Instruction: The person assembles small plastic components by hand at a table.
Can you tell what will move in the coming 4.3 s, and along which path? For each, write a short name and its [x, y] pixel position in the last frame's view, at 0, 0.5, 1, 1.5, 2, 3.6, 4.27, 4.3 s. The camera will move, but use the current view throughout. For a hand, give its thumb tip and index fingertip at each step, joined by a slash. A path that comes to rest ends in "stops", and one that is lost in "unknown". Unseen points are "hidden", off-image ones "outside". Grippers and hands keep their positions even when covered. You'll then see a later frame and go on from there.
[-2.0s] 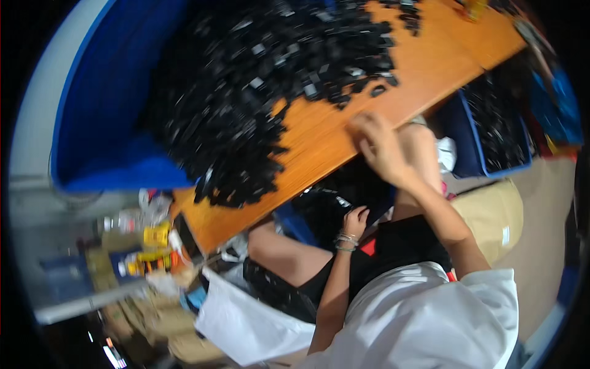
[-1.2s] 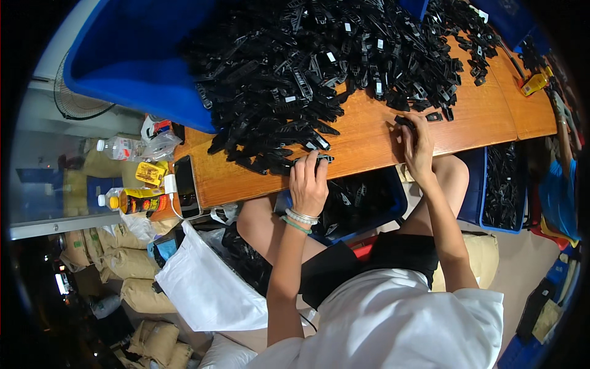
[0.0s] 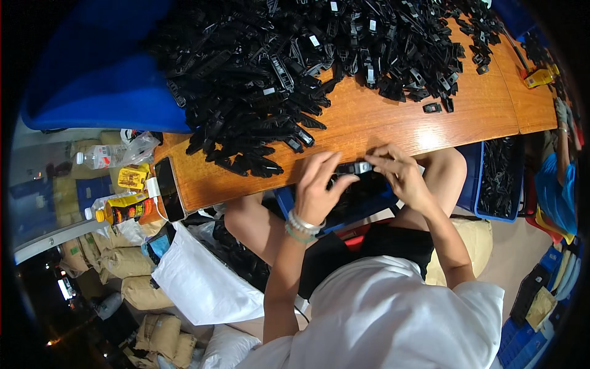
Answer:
long black plastic clip: [291, 143] [292, 139] [268, 136] [352, 152] [349, 167] hidden hidden hidden
small black plastic buckle: [431, 108] [422, 109] [380, 121] [374, 146] [360, 161] hidden hidden hidden
long black plastic clip: hidden hidden [298, 138] [298, 138] [298, 138] [339, 177] hidden hidden
small black plastic buckle: hidden hidden [376, 103] [376, 103] [376, 103] [351, 173] hidden hidden
long black plastic clip: hidden hidden [308, 130] [308, 130] [308, 130] [308, 130] [347, 140] [348, 140]
small black plastic buckle: hidden hidden [395, 101] [395, 101] [395, 101] [395, 101] [367, 143] [368, 144]
left hand: [347, 172]/[337, 155] [310, 152]/[305, 141] [289, 141]/[281, 128] [344, 158]/[341, 149] [348, 165]/[345, 149] [342, 174]/[338, 155] [337, 146]/[336, 129] [338, 146]/[337, 130]
right hand: [380, 171]/[367, 158] [429, 115]/[430, 102] [374, 129]/[375, 113] [381, 154]/[378, 139] [370, 166]/[364, 154] [360, 177]/[351, 164] [368, 152]/[368, 135] [368, 154]/[368, 137]

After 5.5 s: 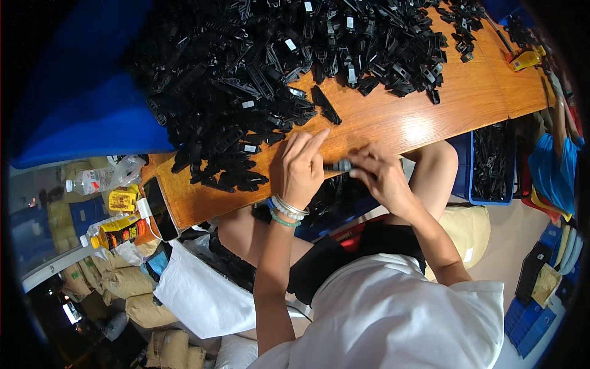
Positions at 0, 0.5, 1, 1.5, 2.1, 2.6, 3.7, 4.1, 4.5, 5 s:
long black plastic clip: [325, 104] [364, 151] [343, 150] [346, 152] [355, 153] hidden hidden hidden hidden hidden
small black plastic buckle: hidden [365, 98] [363, 120] [358, 151] [372, 156] hidden hidden hidden hidden hidden
long black plastic clip: hidden hidden hidden hidden hidden [271, 137] [338, 143] [345, 183] hidden hidden
small black plastic buckle: hidden hidden [374, 104] [369, 118] [369, 118] [369, 118] [360, 141] [353, 173] hidden hidden
long black plastic clip: hidden hidden hidden hidden hidden hidden [311, 114] [311, 114] [301, 100] [333, 143]
left hand: [310, 155]/[326, 134] [354, 154]/[365, 141] [332, 155]/[332, 144] [340, 158]/[344, 147] [344, 158]/[347, 147] [284, 148]/[276, 133] [329, 151]/[327, 139] [325, 146]/[321, 129] [313, 124]/[312, 110] [316, 146]/[311, 131]
right hand: [355, 169]/[352, 152] [367, 106]/[368, 93] [367, 114]/[374, 100] [364, 163]/[360, 146] [379, 164]/[375, 147] [375, 143]/[368, 120] [367, 151]/[361, 134] [367, 162]/[359, 146] [387, 107]/[388, 95] [381, 104]/[381, 90]

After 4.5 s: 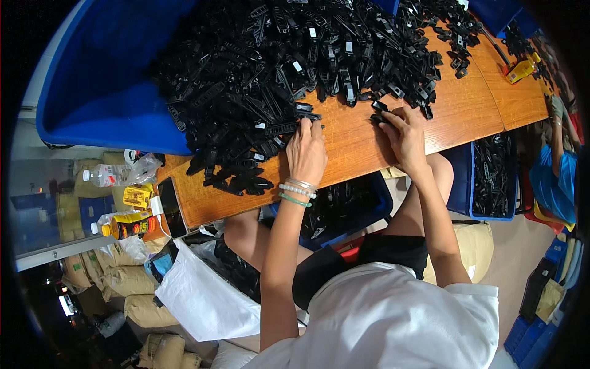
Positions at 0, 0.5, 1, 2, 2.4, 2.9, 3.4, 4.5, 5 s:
long black plastic clip: [309, 117] [335, 155] [336, 163] [333, 164] [334, 162] hidden hidden hidden hidden
small black plastic buckle: [379, 119] [379, 111] [353, 132] [351, 159] [345, 159] hidden hidden hidden hidden
long black plastic clip: hidden [302, 137] [302, 137] [302, 137] [302, 137] [317, 144] [320, 150] hidden hidden
small black plastic buckle: hidden hidden [386, 120] [386, 120] [386, 120] [383, 124] [342, 144] hidden hidden
long black plastic clip: hidden hidden hidden [311, 119] [311, 119] [311, 119] [311, 119] [345, 135] [342, 140]
small black plastic buckle: hidden hidden [379, 108] [379, 108] [379, 108] [379, 108] [379, 108] [370, 129] [360, 141]
left hand: [318, 139]/[318, 126] [319, 157]/[316, 144] [324, 171]/[321, 160] [324, 172]/[323, 161] [330, 169]/[328, 158] [323, 160]/[319, 158] [316, 155]/[311, 146] [342, 140]/[345, 127] [335, 143]/[331, 132]
right hand: [386, 124]/[386, 113] [380, 122]/[379, 108] [356, 145]/[355, 130] [358, 167]/[354, 153] [357, 168]/[349, 154] [388, 128]/[391, 115] [345, 152]/[341, 139] [367, 133]/[368, 120] [366, 149]/[365, 136]

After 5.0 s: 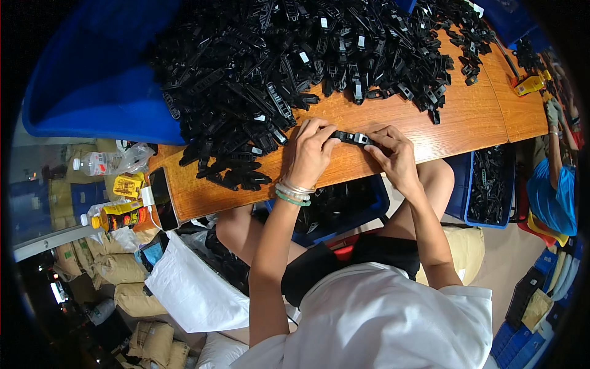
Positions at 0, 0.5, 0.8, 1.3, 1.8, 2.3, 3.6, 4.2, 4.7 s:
long black plastic clip: [345, 137] [339, 184] hidden hidden hidden hidden hidden hidden hidden
small black plastic buckle: [363, 139] [355, 191] hidden hidden hidden hidden hidden hidden hidden
long black plastic clip: [307, 98] [307, 98] [319, 120] [337, 143] [340, 144] [352, 191] hidden hidden hidden
small black plastic buckle: [375, 93] [375, 93] [377, 98] [355, 134] [358, 144] [353, 179] hidden hidden hidden
long black plastic clip: hidden hidden hidden [301, 127] [301, 127] [300, 126] [340, 149] hidden hidden
small black plastic buckle: hidden hidden hidden [354, 102] [354, 102] [354, 102] [356, 146] hidden hidden
long black plastic clip: hidden hidden hidden hidden hidden hidden [348, 102] [348, 91] [348, 141]
small black plastic buckle: hidden hidden hidden hidden hidden hidden [390, 94] [387, 93] [370, 131]
left hand: [337, 139]/[334, 128] [327, 116]/[316, 106] [334, 132]/[332, 122] [332, 147]/[327, 136] [333, 149]/[330, 138] [315, 139]/[301, 133] [334, 157]/[331, 145] [355, 108]/[340, 101] [340, 149]/[339, 139]
right hand: [368, 148]/[368, 134] [368, 159]/[362, 149] [379, 104]/[381, 89] [353, 141]/[355, 127] [363, 153]/[363, 141] [362, 134]/[359, 122] [364, 154]/[358, 140] [398, 99]/[393, 91] [374, 136]/[366, 125]

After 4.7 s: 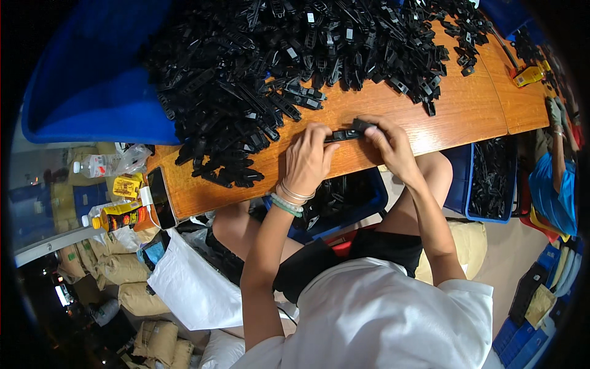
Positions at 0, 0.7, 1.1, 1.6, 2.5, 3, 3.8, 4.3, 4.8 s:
long black plastic clip: [342, 136] [340, 152] [340, 152] hidden hidden hidden hidden hidden hidden
small black plastic buckle: [363, 125] [353, 161] [353, 161] hidden hidden hidden hidden hidden hidden
long black plastic clip: [304, 101] [304, 101] [314, 117] [336, 144] [326, 182] hidden hidden hidden hidden
small black plastic buckle: [398, 85] [398, 85] [385, 95] [366, 116] [335, 168] hidden hidden hidden hidden
long black plastic clip: [308, 92] [308, 92] [308, 92] [308, 92] [308, 92] [328, 128] [363, 153] stops
small black plastic buckle: hidden hidden hidden hidden hidden hidden [413, 127] [381, 153] [372, 155]
left hand: [333, 145]/[332, 134] [327, 132]/[326, 117] [340, 141]/[331, 132] [326, 152]/[323, 142] [332, 135]/[329, 119] [337, 152]/[339, 145] [350, 160]/[350, 150] stops
right hand: [367, 131]/[360, 119] [369, 157]/[362, 146] [388, 102]/[389, 90] [367, 120]/[364, 99] [360, 139]/[344, 127] [362, 116]/[359, 98] [424, 128]/[428, 115] [386, 149]/[384, 137] [377, 163]/[374, 147]

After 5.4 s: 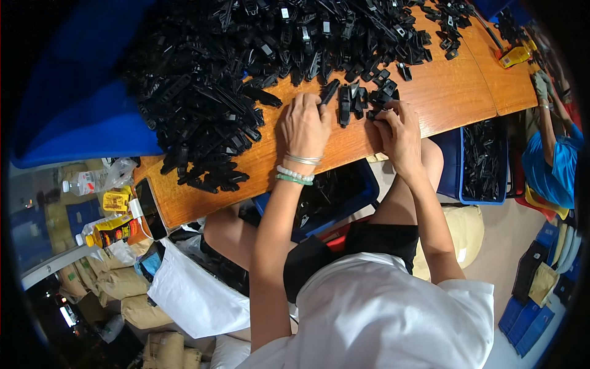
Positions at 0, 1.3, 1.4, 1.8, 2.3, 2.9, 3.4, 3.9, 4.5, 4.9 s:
long black plastic clip: [328, 92] [341, 145] [341, 145] [341, 145] hidden hidden hidden hidden hidden hidden
small black plastic buckle: [375, 115] [360, 141] [360, 142] [352, 145] hidden hidden hidden hidden hidden hidden
long black plastic clip: [344, 105] [344, 105] [344, 105] [344, 105] [343, 107] [334, 140] [332, 141] [328, 175] hidden hidden
small black plastic buckle: hidden hidden hidden [363, 111] [361, 109] [356, 121] [351, 140] [344, 166] hidden hidden
long black plastic clip: [264, 97] [264, 97] [264, 97] [264, 97] [264, 97] [264, 97] [264, 97] [257, 93] [335, 139] [345, 139]
small black plastic buckle: hidden hidden hidden hidden hidden hidden [393, 102] [393, 102] [398, 110] [366, 136]
left hand: [324, 107]/[316, 102] [332, 151]/[332, 141] [332, 151]/[333, 140] [334, 152]/[336, 139] [345, 127]/[343, 114] [325, 147]/[321, 136] [324, 150]/[322, 137] [293, 116]/[294, 103] [330, 143]/[331, 129] [335, 146]/[334, 135]
right hand: [383, 122]/[381, 108] [368, 148]/[365, 133] [368, 151]/[365, 136] [356, 156]/[352, 141] [363, 122]/[364, 103] [346, 131]/[350, 118] [356, 146]/[352, 132] [368, 147]/[360, 138] [403, 113]/[400, 97] [368, 143]/[365, 126]

